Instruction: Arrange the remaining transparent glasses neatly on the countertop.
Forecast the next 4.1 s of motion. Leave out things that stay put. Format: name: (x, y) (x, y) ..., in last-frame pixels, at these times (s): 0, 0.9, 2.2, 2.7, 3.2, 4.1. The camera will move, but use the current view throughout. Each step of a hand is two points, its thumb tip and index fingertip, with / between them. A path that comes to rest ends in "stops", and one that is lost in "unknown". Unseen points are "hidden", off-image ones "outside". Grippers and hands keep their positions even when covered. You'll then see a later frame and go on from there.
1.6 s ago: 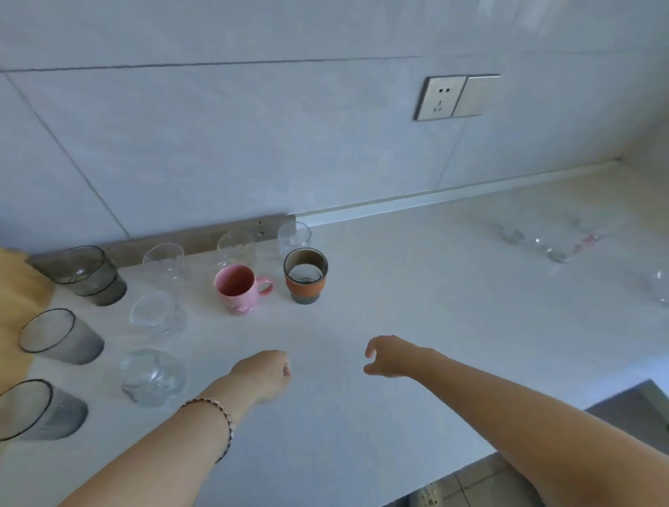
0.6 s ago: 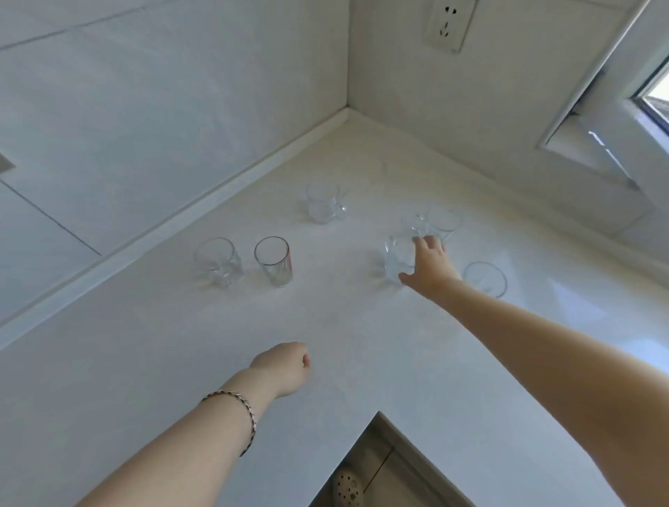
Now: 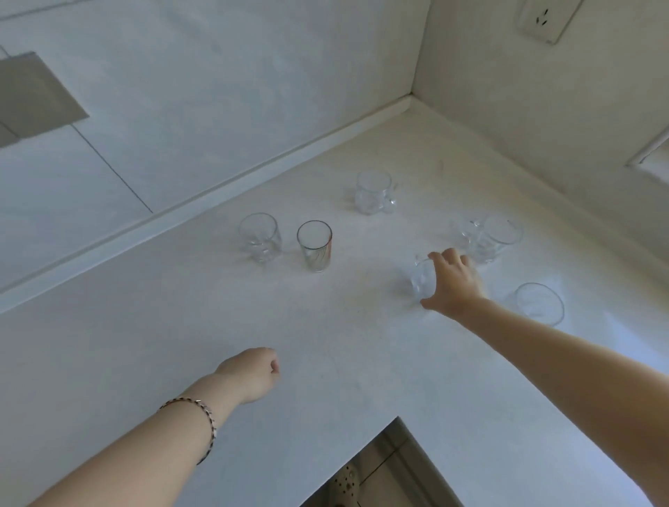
clear glass mug: (431, 279) outside outside stops
clear faceted glass mug: (536, 305) (536, 305) (536, 305) (536, 305) (505, 304) (180, 407)
left hand: (275, 366)/(276, 368) outside outside (318, 393)/(320, 399) (346, 369)/(345, 377) outside
right hand: (422, 301)/(431, 257) outside (177, 490)/(182, 464) (469, 342)/(467, 312) (517, 320)/(528, 274) (146, 468)/(132, 393)

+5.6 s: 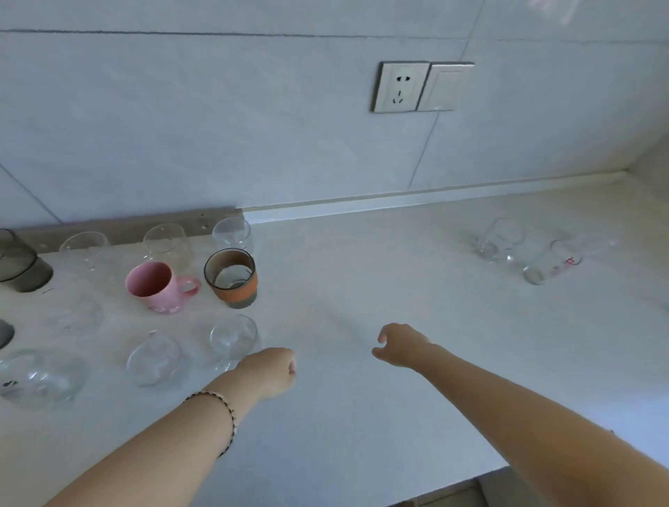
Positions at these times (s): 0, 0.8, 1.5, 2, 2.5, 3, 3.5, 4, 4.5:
clear glass mug with handle: (500, 240) (498, 238) (395, 336) outside outside outside outside stops
left hand: (292, 366)/(293, 371) (426, 295)/(429, 301) (285, 448)/(292, 453) outside outside outside outside (343, 456)/(346, 465) (502, 376)/(504, 380)
right hand: (376, 347)/(381, 340) (494, 246)/(502, 223) (400, 363)/(381, 308) outside/(148, 474) outside outside (71, 506)/(104, 469) outside/(518, 484) (657, 395)/(647, 376)

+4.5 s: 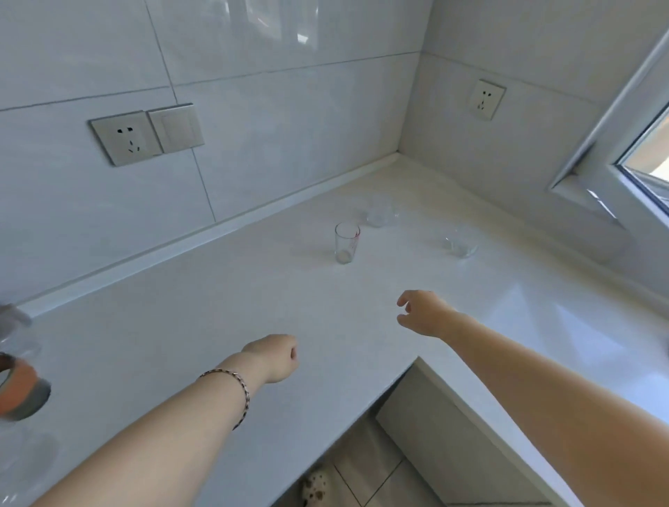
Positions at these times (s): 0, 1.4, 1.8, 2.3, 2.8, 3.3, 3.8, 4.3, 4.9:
glass tumbler with red print: (346, 243) (268, 298) (59, 493) outside outside stops
round clear glass cup: (379, 211) (379, 211) (379, 211) (379, 211) (379, 211) (379, 211) (378, 210) (378, 216) (276, 295)
left hand: (292, 355)/(294, 358) (184, 399)/(190, 402) outside outside outside (163, 365)/(168, 368) (294, 257)/(296, 260) (286, 269)/(288, 271) (188, 382)/(193, 385)
right hand: (398, 315)/(398, 302) (274, 308)/(251, 283) outside/(29, 478) outside outside (259, 322)/(257, 322) (371, 210)/(369, 197) (375, 215)/(376, 194) (274, 309)/(256, 273)

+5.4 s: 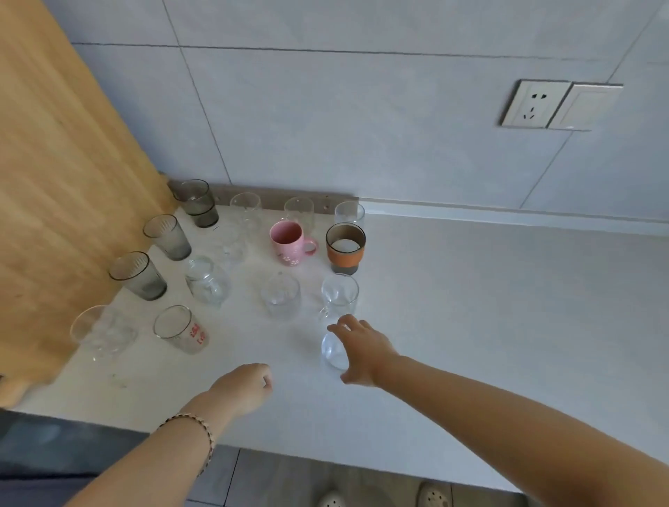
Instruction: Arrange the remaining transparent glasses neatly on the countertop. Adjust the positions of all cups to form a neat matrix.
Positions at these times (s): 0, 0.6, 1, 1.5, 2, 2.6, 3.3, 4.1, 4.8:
round clear glass cup: (338, 349) (261, 338) (267, 339) stops
wide clear glass mug: outside outside outside outside outside outside (510, 428) (353, 348) (328, 308)
left hand: (267, 380)/(269, 386) (231, 391)/(232, 399) (326, 373)/(328, 382) (575, 376)/(579, 382) (665, 383)/(667, 389) (627, 389)/(630, 395) (367, 453)/(373, 466) (211, 376)/(213, 382) (158, 224)/(168, 218)
right hand: (344, 373)/(328, 321) (266, 357)/(256, 311) (419, 365)/(414, 354) outside outside outside (497, 440)/(505, 391) (325, 343)/(366, 322) (240, 225)/(248, 224)

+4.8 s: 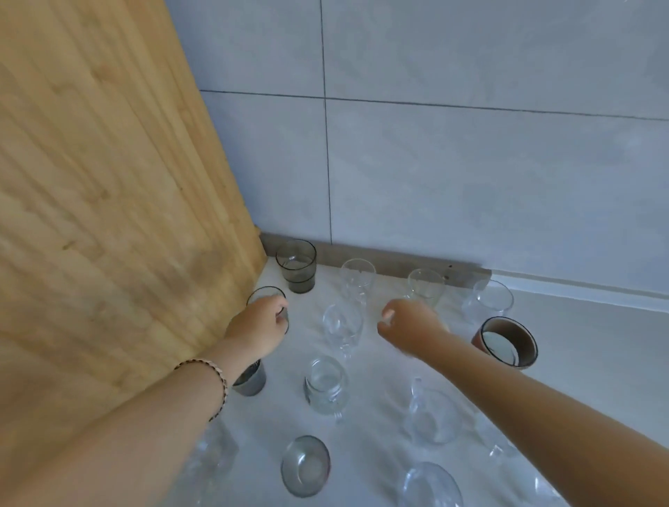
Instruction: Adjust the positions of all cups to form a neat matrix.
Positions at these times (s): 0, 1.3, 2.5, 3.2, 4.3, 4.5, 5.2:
yellowish clear glass cup: (424, 285) (424, 285) (427, 283) (402, 275) (410, 277) stops
small clear glass mug: (488, 301) (488, 301) (475, 295) (471, 288) (466, 285) (471, 290) (471, 290)
left hand: (279, 313)/(285, 300) (305, 272)/(294, 235) (433, 299)/(424, 262) (409, 287)/(391, 254) (374, 282)/(378, 275) (314, 290)/(317, 278) (281, 315)/(267, 279)
right hand: (381, 321)/(383, 315) (332, 277)/(361, 247) (453, 302)/(489, 280) (459, 295)/(483, 272) (445, 294)/(478, 262) (378, 291)/(385, 272) (315, 329)/(350, 300)

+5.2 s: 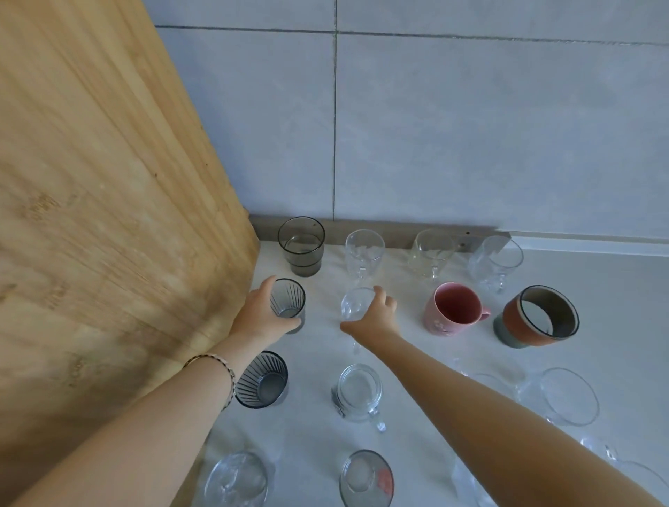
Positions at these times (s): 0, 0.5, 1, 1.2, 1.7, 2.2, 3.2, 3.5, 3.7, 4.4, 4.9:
dark glass with orange sleeve: (537, 317) (537, 317) (537, 317) (537, 317) (530, 315) (511, 327) (516, 311) (522, 321) stops
ribbed grey glass tumbler: (261, 379) (261, 379) (261, 379) (261, 379) (261, 379) (261, 379) (261, 379) (261, 379) (270, 378) (275, 381) (275, 381)
jar-shaped glass mug with logo: (358, 392) (358, 392) (358, 392) (358, 392) (358, 392) (358, 392) (358, 392) (358, 392) (350, 382) (346, 374) (349, 380)
left hand: (302, 316)/(275, 274) (313, 318)/(283, 282) (317, 313)/(284, 279) (338, 306)/(303, 266) (500, 315)/(442, 276) (458, 333)/(448, 274) (458, 304)/(431, 305) (319, 356)/(303, 327) (295, 389)/(255, 333) (297, 392)/(258, 357) (306, 385)/(253, 345)
right hand: (342, 326)/(373, 286) (343, 323)/(372, 286) (391, 330)/(403, 289) (472, 343)/(463, 325) (517, 326)/(543, 282) (498, 338)/(530, 297) (499, 318)/(512, 284) (385, 393)/(399, 336) (338, 422)/(365, 360) (319, 390)/(357, 364) (319, 412)/(376, 352)

